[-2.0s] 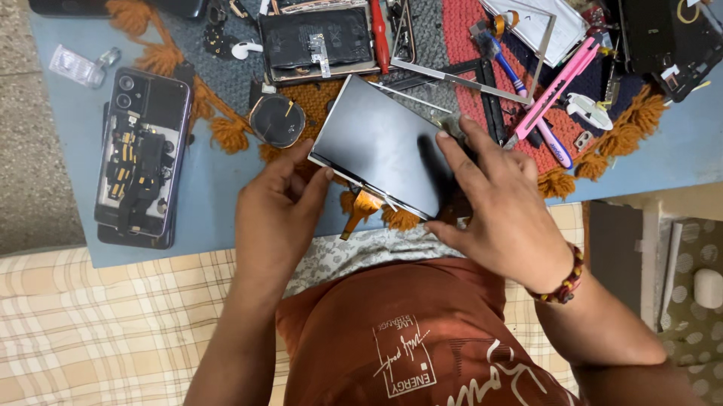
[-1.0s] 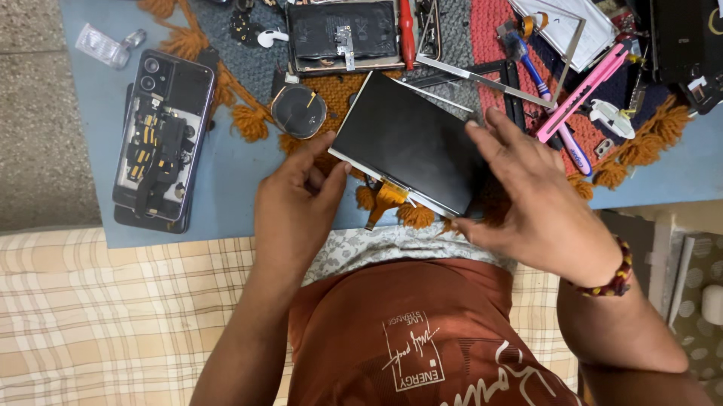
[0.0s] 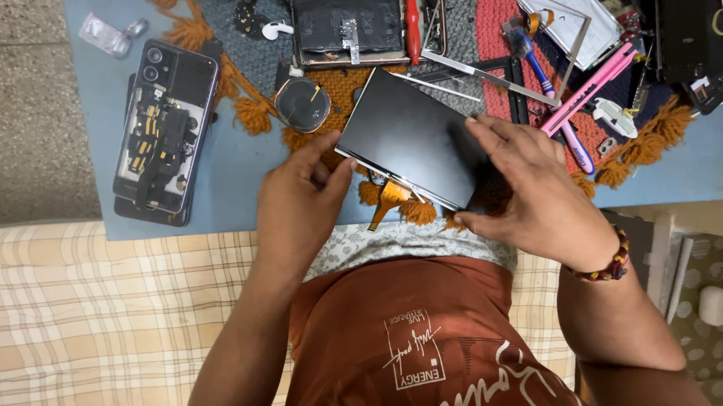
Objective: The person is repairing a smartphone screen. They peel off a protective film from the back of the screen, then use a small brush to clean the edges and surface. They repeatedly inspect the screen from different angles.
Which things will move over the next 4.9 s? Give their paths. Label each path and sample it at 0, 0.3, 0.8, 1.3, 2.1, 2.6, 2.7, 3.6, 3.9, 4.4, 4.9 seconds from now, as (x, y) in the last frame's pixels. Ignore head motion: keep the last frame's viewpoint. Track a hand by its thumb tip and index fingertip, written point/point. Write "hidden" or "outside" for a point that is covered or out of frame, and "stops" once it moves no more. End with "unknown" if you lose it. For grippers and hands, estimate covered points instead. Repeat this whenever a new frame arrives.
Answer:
black LCD panel with orange flex cable: (416, 140) (415, 140) (415, 141) (417, 147) (421, 151) (422, 155) (422, 155) (417, 178) (421, 184) stops
left hand: (352, 165)/(336, 132) (353, 166)/(336, 131) (353, 162)/(339, 133) (351, 156)/(350, 153) (346, 152)/(355, 145) (352, 163)/(359, 142) (351, 163)/(359, 140) (344, 163)/(355, 152) (352, 170)/(360, 154) (342, 169)/(349, 166) (343, 171)/(349, 150)
right hand: (460, 225)/(469, 117) (461, 224)/(467, 120) (464, 225)/(466, 120) (466, 227)/(464, 126) (471, 232)/(462, 140) (473, 231)/(460, 145) (474, 231)/(461, 146) (488, 190)/(520, 117) (515, 168)/(499, 151) (519, 167)/(506, 155) (506, 175)/(499, 151)

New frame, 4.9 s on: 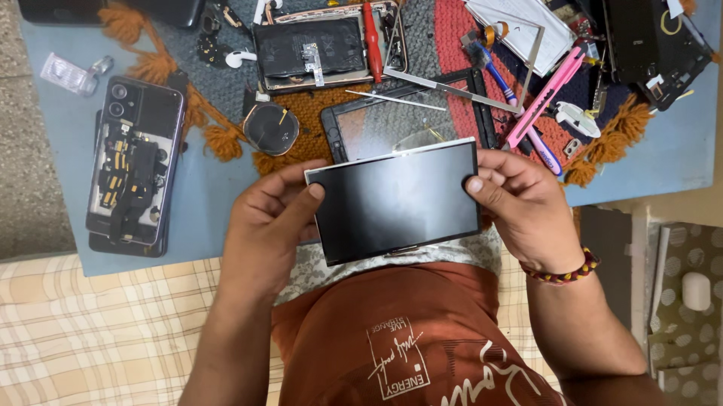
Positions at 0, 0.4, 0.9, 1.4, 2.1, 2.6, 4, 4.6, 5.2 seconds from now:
black LCD panel with orange flex cable: (395, 201) (398, 200) (402, 200) (402, 202) (400, 198) (403, 214) (397, 218) (394, 223) (405, 248)
left hand: (316, 189)/(322, 169) (322, 194)/(326, 161) (327, 198)/(324, 161) (325, 198)/(327, 168) (318, 195)/(321, 170) (343, 217)/(344, 192) (380, 223)/(385, 202) (379, 223)/(386, 204) (391, 226)/(401, 195)
right hand: (475, 183)/(467, 159) (476, 185)/(471, 161) (485, 182)/(475, 161) (486, 183)/(478, 171) (481, 189)/(472, 171) (484, 190)/(475, 177) (467, 225)/(457, 218) (472, 224)/(464, 224) (486, 229)/(471, 222)

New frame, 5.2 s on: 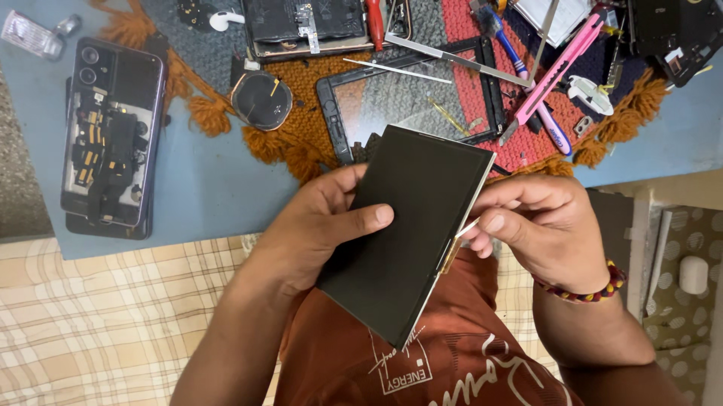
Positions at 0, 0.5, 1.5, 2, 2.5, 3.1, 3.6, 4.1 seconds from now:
black LCD panel with orange flex cable: (404, 235) (400, 219) (396, 199) (393, 206) (407, 206) (394, 210) (390, 194) (380, 183)
left hand: (391, 212)/(401, 177) (384, 205)/(390, 168) (378, 207)/(367, 150) (375, 206)/(370, 155) (387, 210)/(379, 161) (389, 203)/(372, 162) (382, 203)/(363, 156) (330, 202)/(344, 147)
right hand: (493, 215)/(476, 207) (471, 226)/(471, 206) (478, 216)/(472, 206) (488, 233)/(472, 185) (423, 235)/(441, 194) (477, 209)/(458, 187) (456, 234)/(453, 202) (430, 229)/(459, 196)

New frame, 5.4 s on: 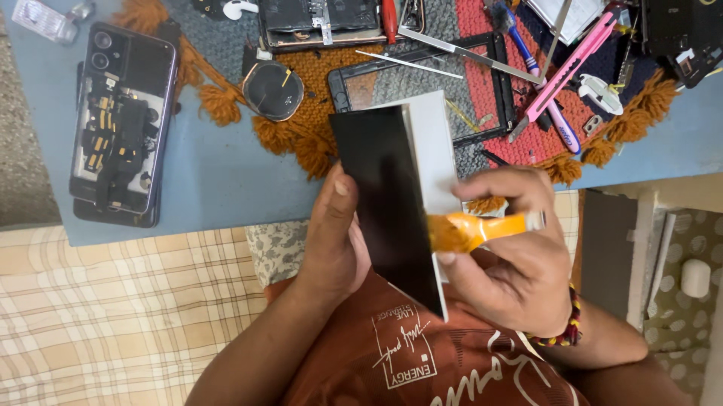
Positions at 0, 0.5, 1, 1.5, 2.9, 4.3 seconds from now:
black LCD panel with orange flex cable: (391, 203) (388, 175) (414, 161) (407, 167) (390, 179) (401, 163)
left hand: (341, 179)/(378, 145) (307, 175)/(362, 135) (309, 164)/(357, 128) (313, 158)/(374, 127) (292, 161)/(364, 123) (330, 157)/(378, 131)
right hand: (440, 251)/(445, 228) (440, 216)/(456, 210) (479, 196)/(481, 194) (464, 201)/(475, 201) (445, 216)/(463, 199) (468, 187)/(477, 165)

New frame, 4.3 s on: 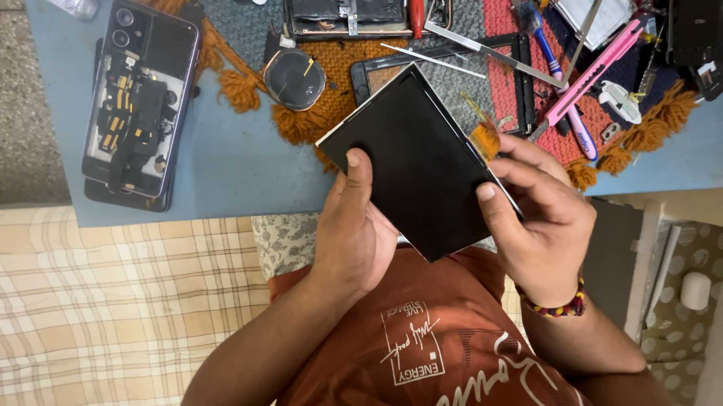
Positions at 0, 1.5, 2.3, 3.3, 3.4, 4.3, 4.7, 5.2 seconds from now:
black LCD panel with orange flex cable: (419, 162) (426, 169) (436, 188) (427, 183) (426, 185) (422, 148) (416, 152) (423, 175)
left hand: (350, 153)/(398, 129) (376, 193)/(398, 169) (383, 189)/(386, 177) (367, 178)/(374, 172) (365, 172)/(372, 166) (342, 143)/(353, 121) (339, 146)/(350, 120) (346, 163)/(354, 155)
right hand: (485, 190)/(494, 168) (542, 188)/(528, 181) (531, 164)/(527, 163) (515, 184)/(512, 170) (511, 181)/(505, 166) (534, 182)/(520, 163) (529, 175)/(523, 164) (519, 185)/(519, 161)

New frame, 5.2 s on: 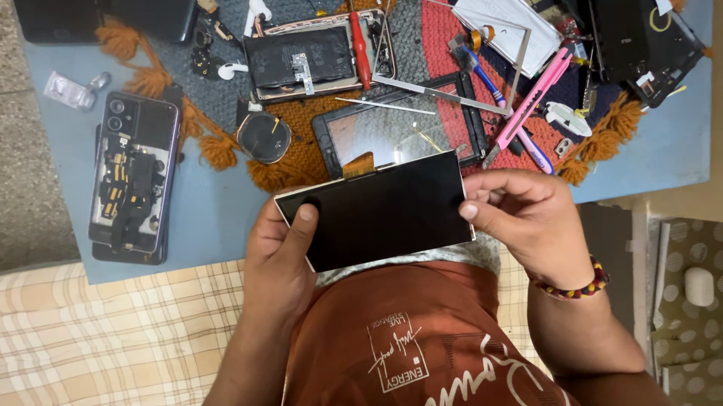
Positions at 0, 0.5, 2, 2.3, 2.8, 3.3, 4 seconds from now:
black LCD panel with orange flex cable: (378, 211) (374, 217) (388, 213) (388, 209) (390, 200) (397, 202) (397, 201)
left hand: (308, 209)/(315, 201) (305, 214)/(313, 205) (291, 234)/(328, 206) (306, 244)/(325, 202) (316, 232)/(325, 185) (324, 233)/(338, 190) (325, 233)/(331, 183)
right hand: (468, 209)/(466, 188) (473, 203)/(469, 197) (480, 172)/(474, 169) (482, 169)/(473, 166) (487, 171)/(479, 167) (486, 180)/(480, 167) (486, 176)/(481, 160)

